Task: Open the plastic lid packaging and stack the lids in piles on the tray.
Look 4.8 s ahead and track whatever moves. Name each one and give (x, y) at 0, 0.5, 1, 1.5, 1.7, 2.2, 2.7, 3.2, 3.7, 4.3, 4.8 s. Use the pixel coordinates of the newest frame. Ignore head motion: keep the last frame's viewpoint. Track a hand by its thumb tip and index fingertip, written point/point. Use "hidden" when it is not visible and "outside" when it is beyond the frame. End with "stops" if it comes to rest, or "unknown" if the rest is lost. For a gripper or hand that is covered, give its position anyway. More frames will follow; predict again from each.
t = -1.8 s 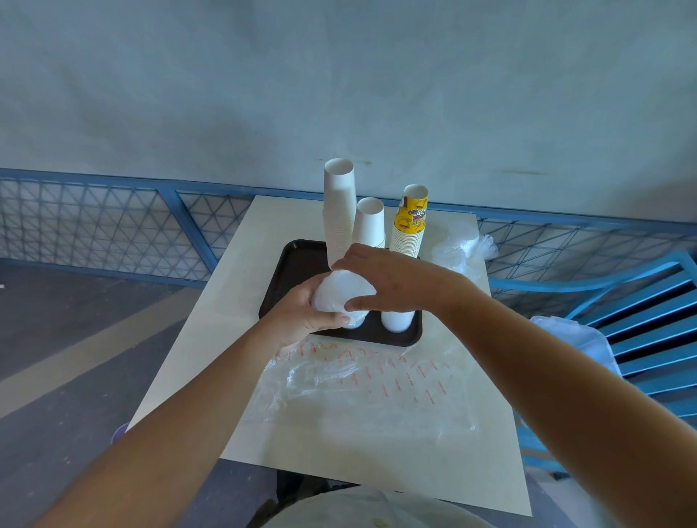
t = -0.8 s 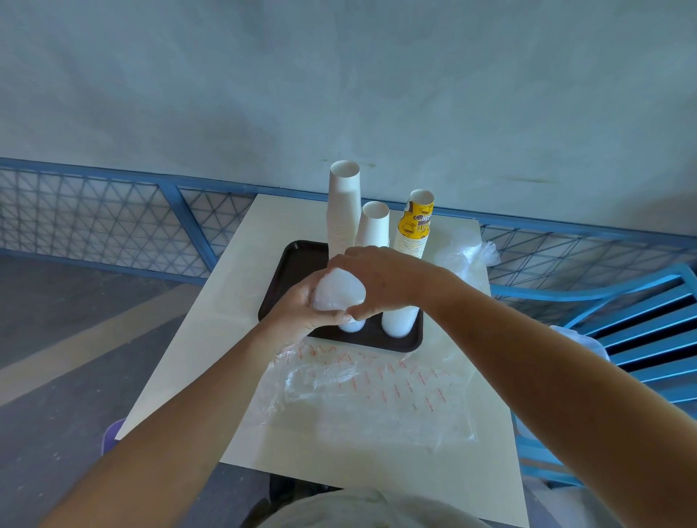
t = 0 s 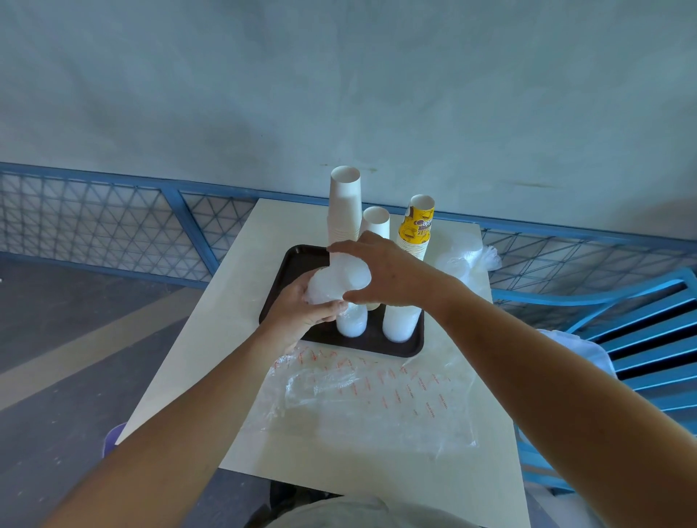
stack of white plastic lids: (351, 272) (352, 261) (325, 247) (314, 266) (309, 277) (297, 276) (291, 280) (289, 282) (301, 274) (302, 280) (309, 278)
short stack of white plastic lids: (325, 287) (335, 294) (323, 295) (289, 286) (290, 288) (287, 292) (283, 294) (282, 293) (291, 298) (294, 299) (297, 301)
clear plastic lid wrapper: (320, 293) (330, 299) (320, 302) (291, 294) (291, 297) (288, 298) (284, 299) (282, 299) (291, 304) (294, 305) (297, 307)
left hand: (345, 307)/(338, 275) (354, 314)/(345, 268) (333, 318)/(327, 272) (299, 305)/(291, 272) (297, 306)/(291, 274) (292, 308)/(291, 278) (285, 309)/(288, 279) (284, 307)/(288, 278) (294, 313)/(296, 281) (299, 314)/(300, 283) (301, 317)/(302, 285)
right hand: (345, 296)/(331, 245) (336, 279)/(345, 243) (322, 267)/(332, 239) (333, 303)/(344, 268) (333, 317)/(350, 282) (327, 322)/(343, 293) (325, 322)/(337, 288) (321, 317)/(326, 299) (327, 311)/(334, 301) (328, 315)/(339, 298) (334, 320)/(340, 305)

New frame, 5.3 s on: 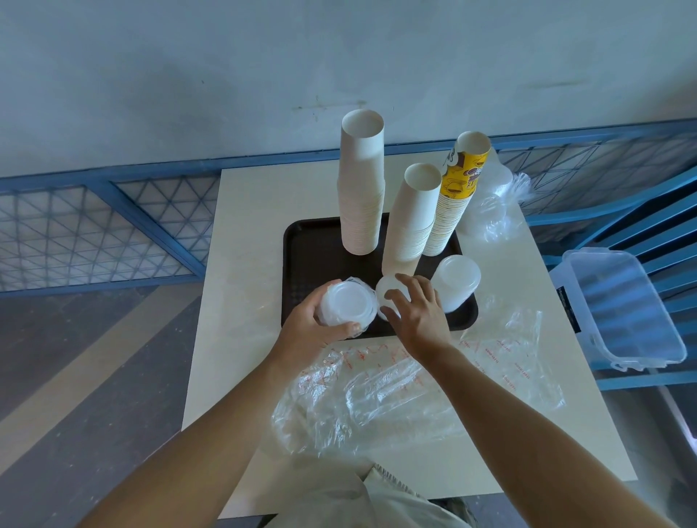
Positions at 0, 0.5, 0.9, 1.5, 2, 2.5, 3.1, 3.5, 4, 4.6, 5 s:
short stack of white plastic lids: (348, 305) (343, 303) (335, 300) (340, 301) (373, 297) (393, 300) (405, 304) stops
clear plastic lid wrapper: (351, 312) (345, 310) (326, 308) (334, 312) (364, 303) (385, 309) (397, 317) (394, 312) (391, 313) (392, 323) (390, 324)
left hand: (361, 325)/(345, 284) (357, 320)/(337, 281) (349, 324)/(333, 273) (341, 332)/(328, 273) (365, 319)/(373, 302) (380, 325)/(391, 312) (390, 318)/(402, 323) (383, 307)/(389, 306) (393, 314)/(390, 306) (397, 300)/(394, 294) (396, 315)/(396, 304)
right hand: (388, 310)/(392, 297) (395, 295)/(393, 279) (335, 311)/(336, 272) (350, 298)/(344, 268) (393, 299)/(380, 272) (396, 308)/(405, 273) (403, 308)/(417, 274) (402, 304)/(416, 270) (400, 319)/(402, 266) (404, 333)/(401, 272) (398, 328)/(395, 271)

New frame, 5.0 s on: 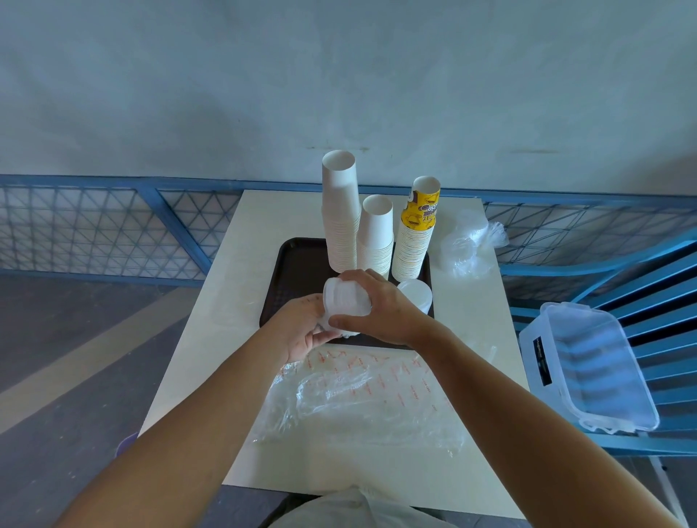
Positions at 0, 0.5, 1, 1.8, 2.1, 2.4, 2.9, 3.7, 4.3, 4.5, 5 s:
short stack of white plastic lids: (345, 302) (345, 299) (363, 285) (352, 299) (346, 308) (346, 312) (340, 311) (335, 305) (332, 302) (344, 296) (344, 296)
clear plastic lid wrapper: (333, 319) (335, 325) (346, 325) (328, 341) (318, 344) (311, 342) (301, 340) (291, 339) (288, 341) (286, 341) (293, 341)
left hand: (340, 313)/(341, 303) (328, 292)/(346, 296) (344, 308)/(348, 313) (309, 337)/(307, 340) (301, 340)/(299, 342) (294, 337)/(288, 338) (285, 336)/(278, 333) (275, 334)/(267, 332) (272, 337)/(263, 334) (272, 336)/(262, 334) (282, 335)/(269, 334)
right hand: (333, 319)/(342, 274) (331, 312)/(349, 276) (342, 293)/(366, 262) (347, 315)/(354, 274) (346, 325)/(346, 289) (343, 323)/(344, 288) (327, 321)/(335, 283) (315, 307)/(332, 283) (311, 299)/(335, 275) (306, 303)/(332, 274) (335, 313)/(335, 299)

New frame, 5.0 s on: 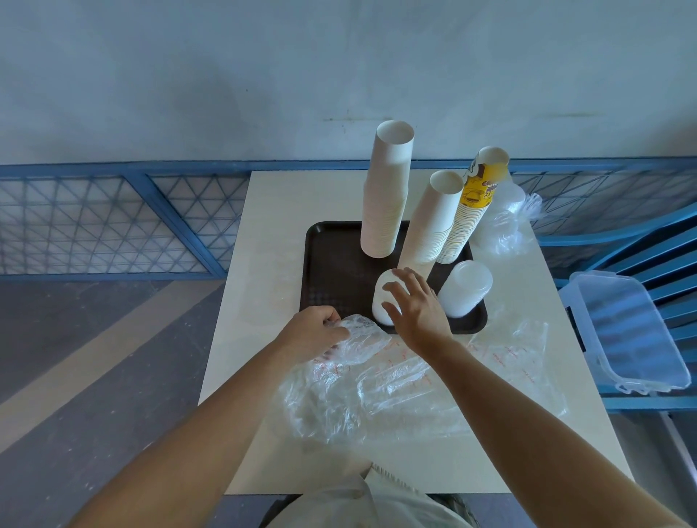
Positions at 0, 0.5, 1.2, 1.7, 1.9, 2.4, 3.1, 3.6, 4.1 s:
clear plastic lid wrapper: (358, 339) (365, 332) (379, 320) (465, 334) (496, 353) (502, 358) (468, 377) (440, 392) (428, 401)
left hand: (344, 333)/(332, 334) (352, 324)/(341, 327) (366, 306)/(375, 298) (429, 329)/(428, 311) (460, 331)/(447, 309) (436, 338)/(440, 355) (404, 350)/(410, 336) (386, 370)/(381, 362) (424, 399)/(402, 370)
right hand: (390, 304)/(389, 288) (394, 301)/(399, 283) (381, 310)/(379, 302) (481, 305)/(469, 313) (506, 317)/(499, 317) (537, 328)/(526, 324) (505, 350)/(491, 346) (480, 376)/(476, 358) (436, 395)/(430, 364)

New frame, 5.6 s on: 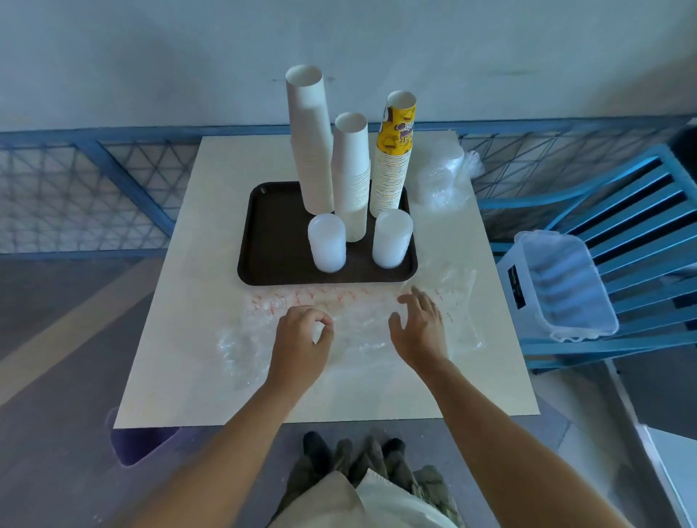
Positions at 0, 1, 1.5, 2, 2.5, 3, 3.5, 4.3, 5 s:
clear plastic bag of lids: (439, 186) (439, 186) (439, 186) (444, 190) (468, 187) (454, 193) (362, 230) (332, 242) (321, 254)
left hand: (326, 329)/(329, 328) (477, 189)/(470, 170) (444, 176)/(426, 165) (463, 166)/(432, 177) (492, 161)/(462, 165) (473, 156)/(443, 159) (380, 220)/(342, 192) (353, 245)/(325, 197) (332, 246)/(310, 212)
right hand: (397, 318)/(400, 305) (492, 223)/(492, 208) (464, 176)/(463, 173) (465, 193)/(462, 182) (498, 171)/(483, 177) (484, 177)/(483, 175) (409, 232)/(409, 228) (375, 253)/(368, 241) (411, 238)/(404, 248)

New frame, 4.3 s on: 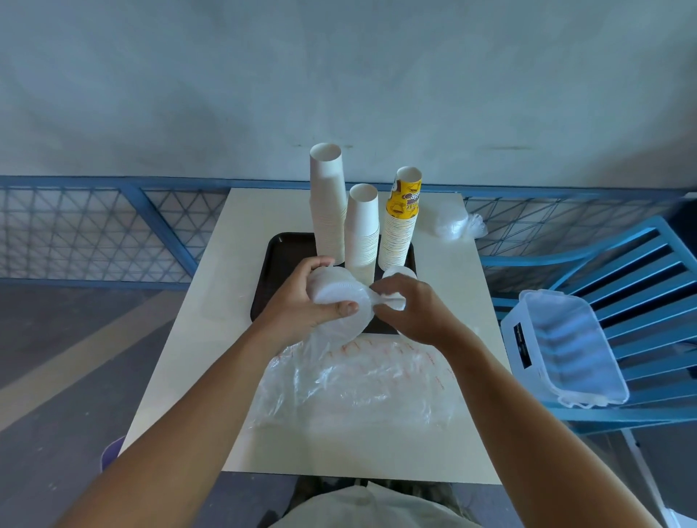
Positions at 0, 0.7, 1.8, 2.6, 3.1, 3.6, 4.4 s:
clear plastic bag of lids: (340, 297) (330, 307) (384, 282) (371, 283) (337, 277) (251, 274) (258, 272)
left hand: (358, 305)/(337, 260) (340, 305)/(322, 271) (358, 276)/(362, 270) (396, 278)/(364, 247) (351, 272)/(324, 258) (234, 262)/(228, 248) (201, 269)/(204, 266)
right hand: (379, 310)/(373, 298) (413, 298)/(407, 307) (398, 265)/(376, 275) (397, 270)/(382, 282) (375, 273)/(379, 268) (250, 295)/(262, 304) (242, 259)/(233, 274)

